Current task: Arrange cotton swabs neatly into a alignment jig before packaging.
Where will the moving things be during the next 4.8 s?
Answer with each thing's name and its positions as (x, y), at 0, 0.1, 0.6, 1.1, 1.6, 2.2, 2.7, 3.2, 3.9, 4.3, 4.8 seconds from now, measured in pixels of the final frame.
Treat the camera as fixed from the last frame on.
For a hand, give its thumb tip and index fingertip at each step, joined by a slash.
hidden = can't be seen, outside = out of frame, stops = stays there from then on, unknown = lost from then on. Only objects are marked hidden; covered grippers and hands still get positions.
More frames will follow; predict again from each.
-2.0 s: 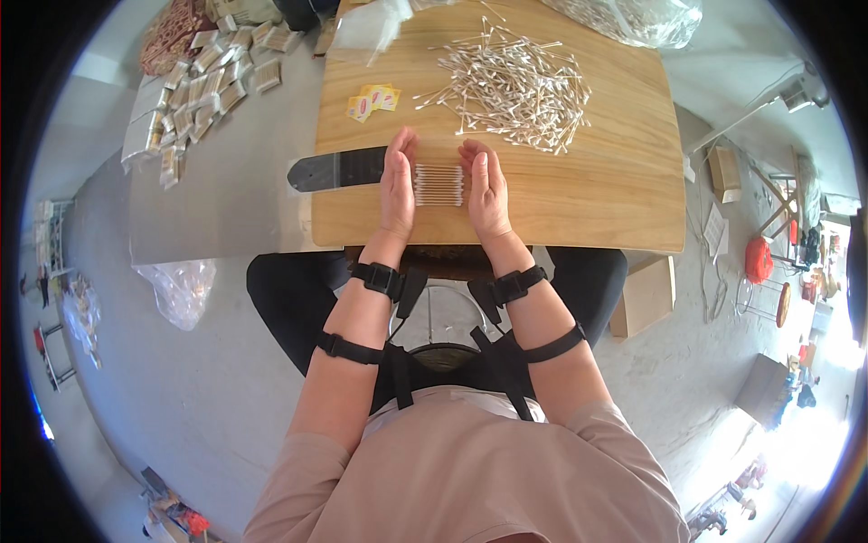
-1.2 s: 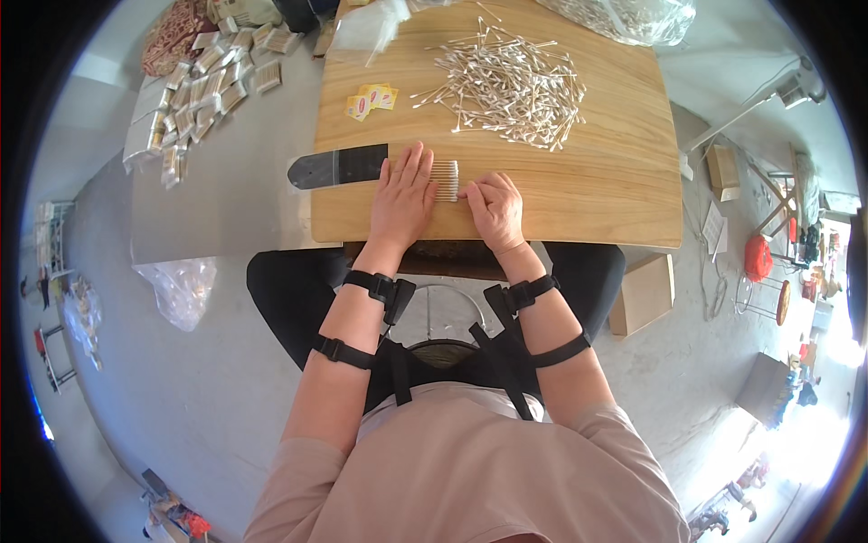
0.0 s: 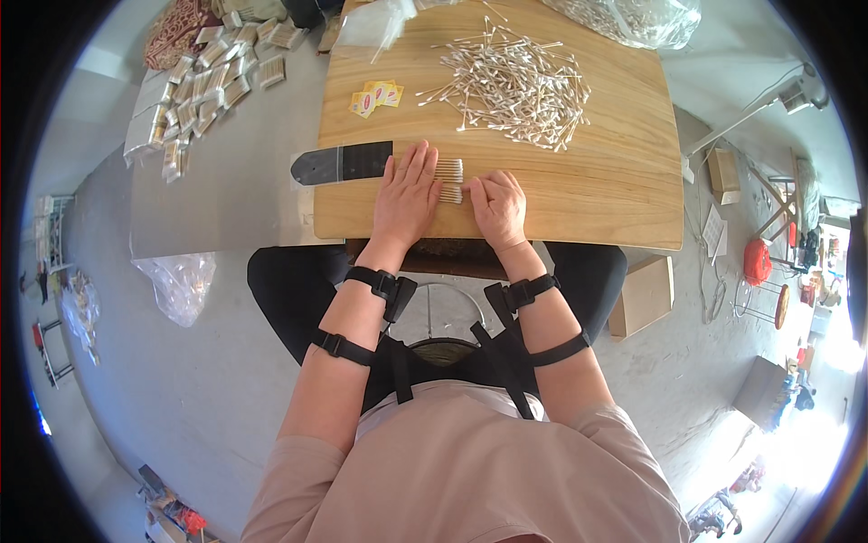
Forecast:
row of cotton swabs: hidden hidden hidden hidden (443, 182) (442, 184) (440, 180) (394, 158) (360, 159) (345, 160) (339, 163)
right hand: (473, 182)/(470, 188) (475, 180)/(472, 187) (472, 175)/(470, 181) (471, 170)/(469, 175) (470, 166)/(471, 173) (474, 163)/(477, 154) (449, 197)/(453, 161) (409, 171)/(408, 137) (375, 170)/(370, 138) (355, 180)/(356, 143) (349, 193)/(373, 143)

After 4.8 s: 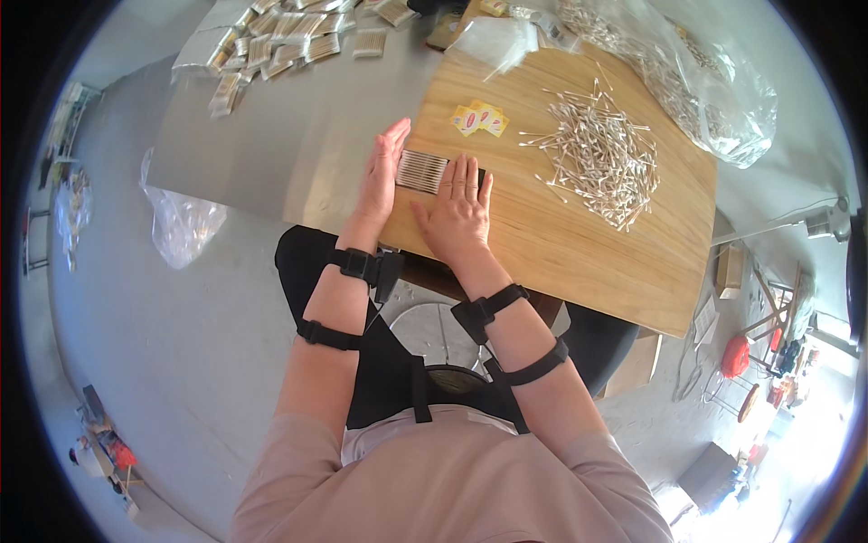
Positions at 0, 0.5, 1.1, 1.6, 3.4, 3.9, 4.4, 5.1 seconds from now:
small yellow label card: (481, 115) (481, 115) (467, 116) (450, 166) (421, 171) stops
row of cotton swabs: hidden hidden hidden hidden (520, 192) (518, 214) (516, 214) (517, 224)
left hand: (377, 135)/(404, 119) (377, 131)/(405, 114) (389, 132)/(422, 123) (387, 128)/(421, 120) (510, 192)/(512, 177) (512, 218)/(515, 211) (502, 199)/(506, 186) (512, 207)/(509, 200)
right hand: (415, 201)/(455, 161) (447, 165)/(473, 138) (468, 126)/(485, 118) (461, 160)/(465, 163) (535, 204)/(536, 199) (591, 221)/(596, 214) (536, 210)/(536, 209) (547, 182)/(549, 177)

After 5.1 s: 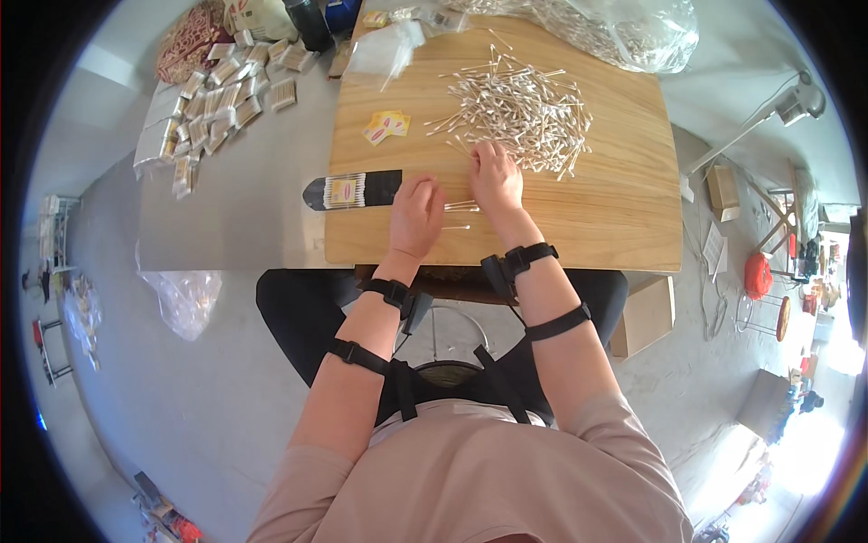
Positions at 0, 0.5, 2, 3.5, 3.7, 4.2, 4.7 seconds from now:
left hand: (441, 194)/(438, 189) (437, 190)/(437, 172) (438, 140)/(432, 119) (453, 134)/(440, 131) (445, 133)/(434, 133) (425, 170)/(418, 169) (419, 184)/(412, 181)
right hand: (474, 160)/(475, 154) (469, 178)/(464, 175) (495, 183)/(503, 183) (482, 185)/(489, 181) (484, 190)/(489, 188) (476, 200)/(477, 199) (457, 187)/(450, 162)

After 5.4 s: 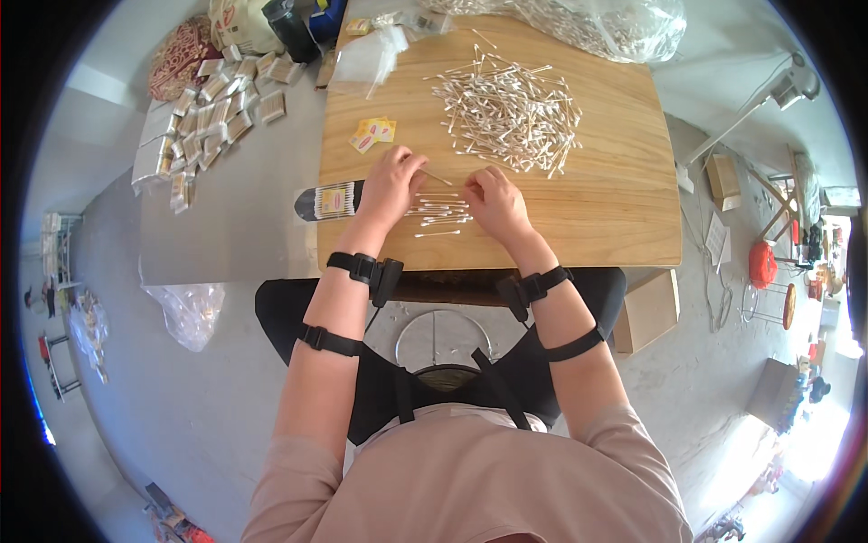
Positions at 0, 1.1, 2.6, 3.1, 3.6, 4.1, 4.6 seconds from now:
left hand: (423, 176)/(418, 174) (455, 159)/(452, 157) (422, 193)/(426, 187) (392, 186)/(404, 166) (395, 187)/(408, 166) (448, 245)/(432, 187) (456, 235)/(441, 194)
right hand: (466, 195)/(470, 190) (513, 186)/(514, 183) (469, 194)/(466, 189) (456, 191)/(455, 171) (458, 177)/(448, 164) (508, 184)/(489, 171) (502, 188)/(486, 176)

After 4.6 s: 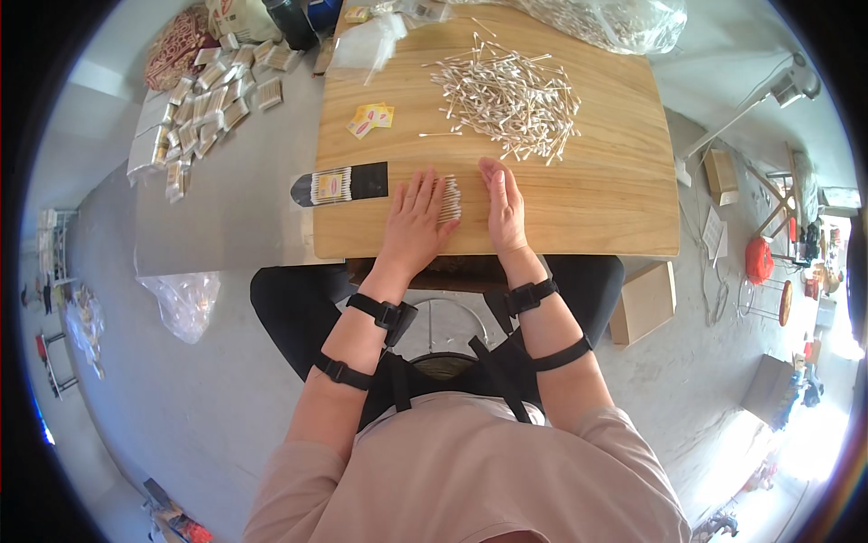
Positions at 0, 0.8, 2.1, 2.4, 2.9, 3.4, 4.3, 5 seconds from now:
left hand: (454, 221)/(438, 179) (451, 217)/(440, 175) (394, 168)/(399, 143) (433, 194)/(423, 160) (434, 196)/(425, 163) unknown
right hand: (500, 173)/(484, 162) (494, 172)/(481, 163) (469, 164)/(460, 153) (486, 185)/(476, 192) (469, 203)/(466, 215) (466, 201)/(472, 207) (465, 198)/(471, 205) (465, 194)/(468, 201)

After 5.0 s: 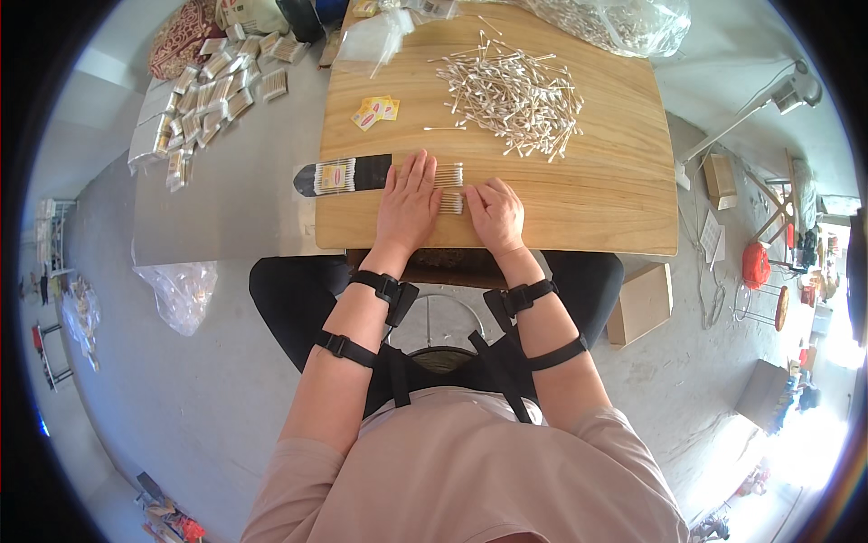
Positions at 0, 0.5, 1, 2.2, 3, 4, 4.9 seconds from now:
row of cotton swabs: (442, 187) hidden hidden (443, 197) (445, 193) (401, 180) hidden
right hand: (468, 189)/(471, 196) (468, 185)/(470, 193) (467, 179)/(470, 186) (462, 216)/(474, 182) (451, 209)/(456, 172) (412, 195)/(415, 160) unknown

